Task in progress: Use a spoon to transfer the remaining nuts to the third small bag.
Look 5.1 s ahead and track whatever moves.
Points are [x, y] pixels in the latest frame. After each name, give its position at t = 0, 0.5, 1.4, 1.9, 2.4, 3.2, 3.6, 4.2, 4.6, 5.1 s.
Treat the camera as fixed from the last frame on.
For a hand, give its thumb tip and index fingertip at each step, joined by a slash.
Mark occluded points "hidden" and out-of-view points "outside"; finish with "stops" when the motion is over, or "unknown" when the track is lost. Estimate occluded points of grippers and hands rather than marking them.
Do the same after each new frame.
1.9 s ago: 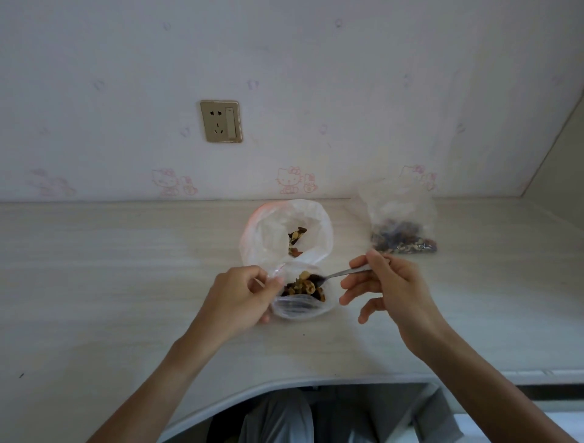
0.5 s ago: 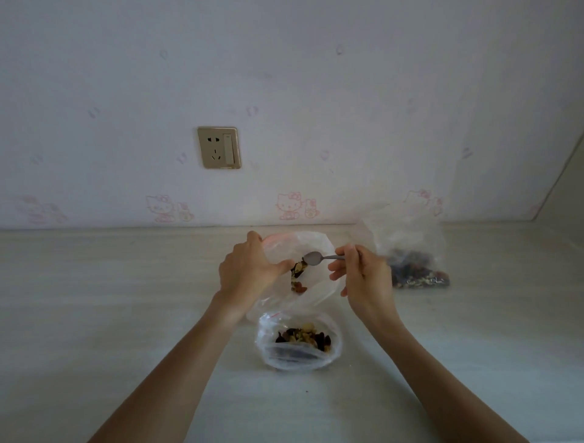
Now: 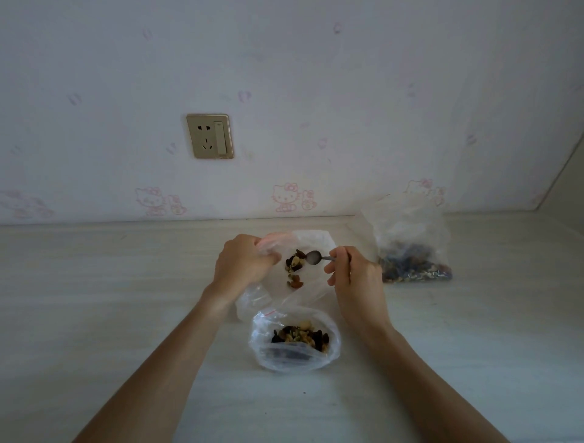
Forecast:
small metal spoon: [327, 258] [319, 262] [321, 267] [325, 264] [339, 263] [344, 326] [347, 288] [339, 277] [331, 285] [325, 286]
left hand: [278, 256]/[263, 264] [271, 244]/[280, 243] [281, 247]/[291, 238] [284, 243]/[289, 234] [267, 249]/[261, 231] [285, 295]/[280, 300] [285, 281]/[268, 287] [291, 272]/[261, 279] [269, 265]/[273, 266] [286, 276]/[281, 261]
right hand: [345, 249]/[330, 259] [337, 255]/[323, 259] [347, 252]/[329, 266] [353, 251]/[333, 263] [375, 250]/[351, 261] [365, 322]/[350, 329] [389, 267]/[365, 282] [353, 262]/[341, 278] [345, 286]/[337, 286] [340, 284]/[331, 288]

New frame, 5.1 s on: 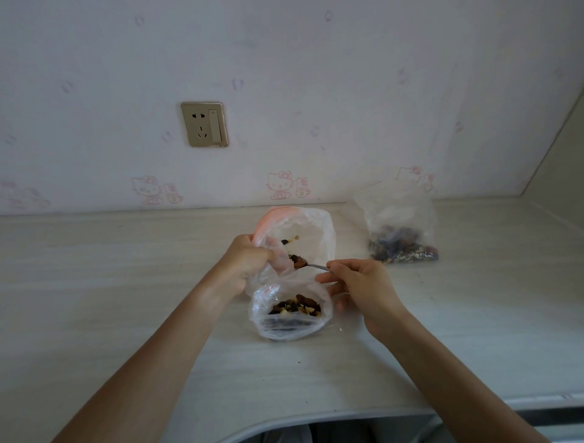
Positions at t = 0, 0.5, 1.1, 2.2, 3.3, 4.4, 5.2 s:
small metal spoon: [318, 267] [318, 263] [327, 247] [304, 301] [326, 243] [323, 246] [332, 253]
left hand: [281, 259]/[277, 245] [280, 267]/[278, 249] [282, 245]/[275, 234] [262, 283]/[254, 308] [289, 239]/[268, 229] [284, 254]/[284, 245] [278, 234]/[280, 236]
right hand: [332, 265]/[324, 269] [333, 262]/[324, 265] [352, 246]/[341, 248] [331, 308]/[322, 303] [342, 240]/[331, 241] [341, 249]/[328, 246] [355, 253]/[339, 256]

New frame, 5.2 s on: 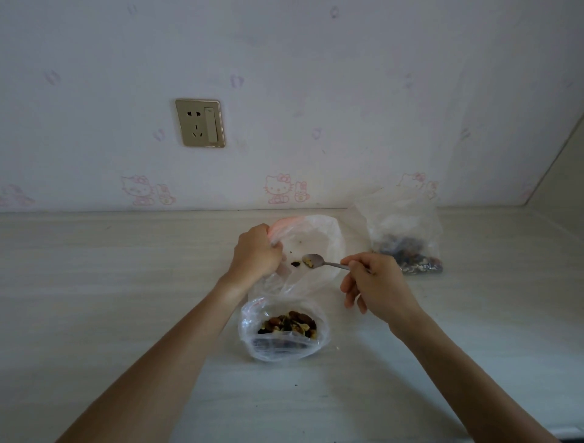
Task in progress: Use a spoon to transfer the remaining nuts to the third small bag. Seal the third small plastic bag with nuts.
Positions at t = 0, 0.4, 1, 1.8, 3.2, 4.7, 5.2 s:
small metal spoon: [332, 264] [328, 269] [332, 249] [321, 313] [303, 265] hidden hidden
clear zip bag of nuts: [285, 330] [285, 330] [285, 330] [284, 329] [286, 324] [298, 313] [300, 306]
white and pink plastic bag: [300, 254] [303, 253] [295, 245] [288, 259] stops
left hand: [275, 241]/[278, 243] [286, 246]/[289, 243] [285, 232]/[276, 223] [256, 294]/[254, 303] [247, 304]/[256, 326] [276, 296]/[271, 286] [251, 266]/[247, 280]
right hand: [356, 265]/[340, 267] [348, 274]/[334, 272] [360, 256]/[345, 255] [362, 305]/[341, 310] [335, 278]/[338, 294] [327, 283]/[316, 276] [348, 271]/[343, 268]

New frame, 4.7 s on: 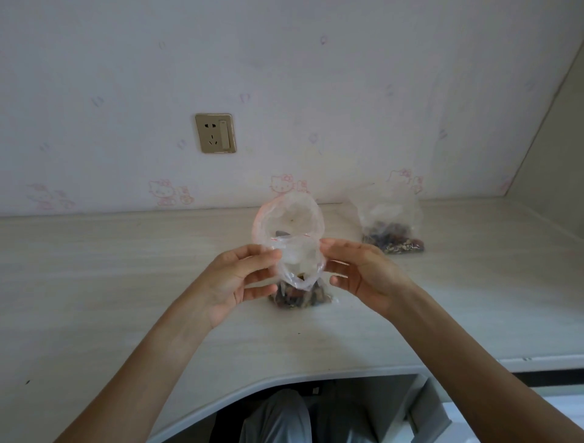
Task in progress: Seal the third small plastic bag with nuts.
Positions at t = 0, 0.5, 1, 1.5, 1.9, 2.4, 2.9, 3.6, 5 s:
clear zip bag of nuts: [299, 277] [301, 274] [306, 269] [302, 266] [295, 275] [299, 258] [301, 251] [297, 245] [290, 254]
left hand: [281, 258]/[277, 254] [262, 241]/[259, 251] [286, 233]/[287, 242] [260, 228]/[262, 224] [284, 227]/[276, 245] [244, 219]/[260, 218] [275, 200]/[272, 202] [257, 200]/[260, 197] [256, 227]/[236, 199]
right hand: [320, 250]/[313, 248] [338, 243]/[335, 242] [328, 235]/[326, 245] [329, 235]/[337, 227] [322, 239]/[326, 256] [343, 226]/[330, 224] [314, 213]/[315, 216] [333, 203]/[332, 206] [322, 211]/[340, 197]

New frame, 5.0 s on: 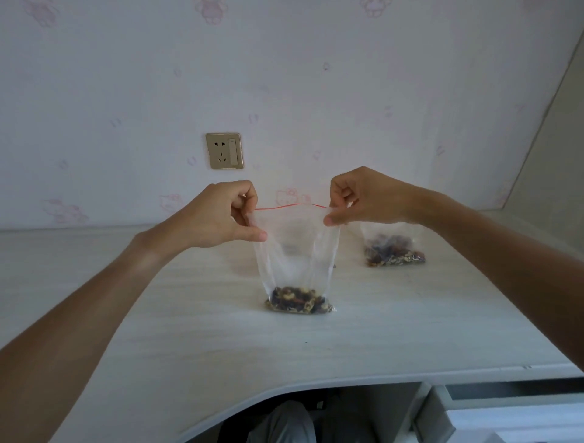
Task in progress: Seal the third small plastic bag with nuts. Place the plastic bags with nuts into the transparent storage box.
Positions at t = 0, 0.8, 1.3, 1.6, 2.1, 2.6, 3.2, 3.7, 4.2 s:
clear zip bag of nuts: [297, 265] [311, 267] [397, 240] [393, 248] stops
left hand: [266, 240]/[247, 214] [295, 261]/[300, 266] [305, 319]/[310, 309] [304, 318]/[310, 304] [267, 318]/[274, 307] outside unknown
right hand: [327, 225]/[344, 212] [313, 280]/[312, 284] [409, 245]/[407, 258] [416, 241]/[437, 229] [358, 294]/[345, 285] [242, 267]/[224, 302] outside unknown

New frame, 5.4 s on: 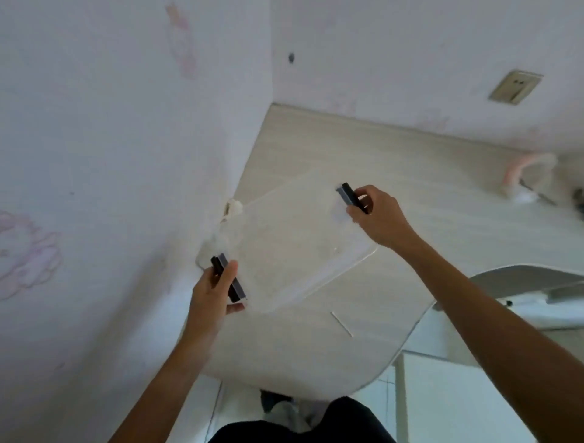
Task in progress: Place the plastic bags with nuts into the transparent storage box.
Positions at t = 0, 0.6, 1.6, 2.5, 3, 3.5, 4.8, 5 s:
clear zip bag of nuts: [577, 190] [577, 190] [577, 190] [577, 190] [577, 190] [577, 190] outside outside
transparent storage box with black latches: [287, 242] [484, 326] outside outside outside stops
left hand: [234, 263]/[236, 266] [432, 274]/[394, 290] outside outside [582, 196]/[562, 220] outside/[552, 171] outside outside
right hand: [349, 206]/[352, 198] [560, 364]/[572, 359] outside outside outside outside outside outside

